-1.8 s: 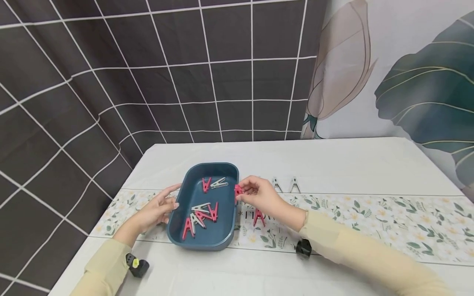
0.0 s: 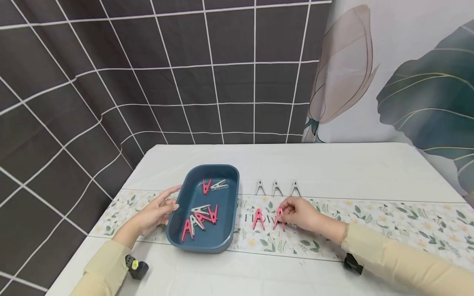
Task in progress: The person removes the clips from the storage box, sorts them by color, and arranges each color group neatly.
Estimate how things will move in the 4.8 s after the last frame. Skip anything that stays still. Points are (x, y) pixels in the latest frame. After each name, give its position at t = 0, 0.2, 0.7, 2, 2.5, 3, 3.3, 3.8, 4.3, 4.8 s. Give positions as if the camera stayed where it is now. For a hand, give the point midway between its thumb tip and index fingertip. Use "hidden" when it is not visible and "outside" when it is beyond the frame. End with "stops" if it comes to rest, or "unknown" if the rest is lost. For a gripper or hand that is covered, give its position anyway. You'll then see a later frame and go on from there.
right hand: (282, 216) (281, 216) (281, 212) (222, 206) (210, 212) (211, 219) (211, 218) (212, 219) (212, 219) (207, 215)

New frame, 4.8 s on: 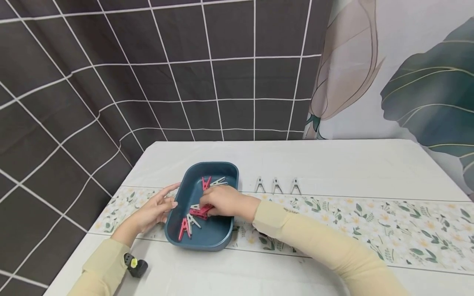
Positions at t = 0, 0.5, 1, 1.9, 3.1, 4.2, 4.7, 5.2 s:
red clip: (207, 209) (209, 201) (228, 200) (271, 200) (297, 218) stops
right hand: (206, 213) (207, 205) (229, 202) (276, 200) (301, 216) (275, 202) (229, 201) (203, 203)

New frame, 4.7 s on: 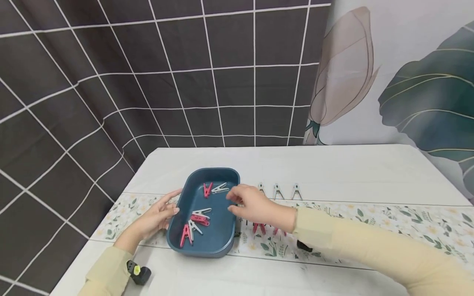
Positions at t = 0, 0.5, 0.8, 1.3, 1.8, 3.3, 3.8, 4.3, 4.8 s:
red clip: (200, 220) (200, 220) (200, 220) (196, 217) (194, 217) (200, 214) (226, 199) (263, 187) (292, 194)
right hand: (231, 206) (205, 208) (198, 211) (199, 223) (200, 222) (204, 217) (229, 203) (267, 189) (296, 194)

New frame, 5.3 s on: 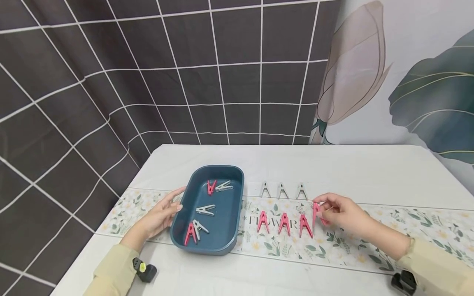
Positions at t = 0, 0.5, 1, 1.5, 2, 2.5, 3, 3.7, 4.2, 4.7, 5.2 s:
red clip: (318, 213) (325, 223) stops
right hand: (319, 209) (327, 220) (327, 222) (327, 214) (303, 199) (269, 189) (232, 194) (206, 205) (202, 204) (206, 209) (209, 212)

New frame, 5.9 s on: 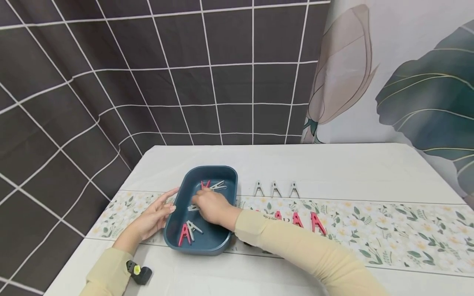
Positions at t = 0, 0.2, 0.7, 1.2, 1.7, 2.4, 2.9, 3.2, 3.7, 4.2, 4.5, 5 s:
pale gray clip: (193, 207) (193, 202) (193, 205) (202, 199) (220, 197) (254, 200) (281, 201) (300, 203) (323, 211) (334, 221) (336, 223) (338, 223)
right hand: (199, 207) (198, 205) (196, 206) (205, 203) (223, 201) (256, 202) (286, 203) (304, 206) (329, 211) (339, 218) (341, 223) (344, 221)

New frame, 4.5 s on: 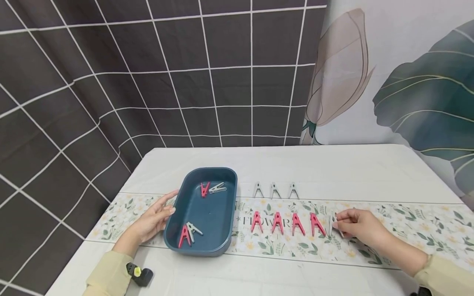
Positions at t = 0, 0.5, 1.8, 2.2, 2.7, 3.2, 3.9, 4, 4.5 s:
pale gray clip: (335, 224) (337, 223) (317, 190) (309, 190) stops
right hand: (340, 223) (343, 221) (322, 190) (314, 188) (314, 188) (315, 180) (276, 174) (269, 174) (224, 188)

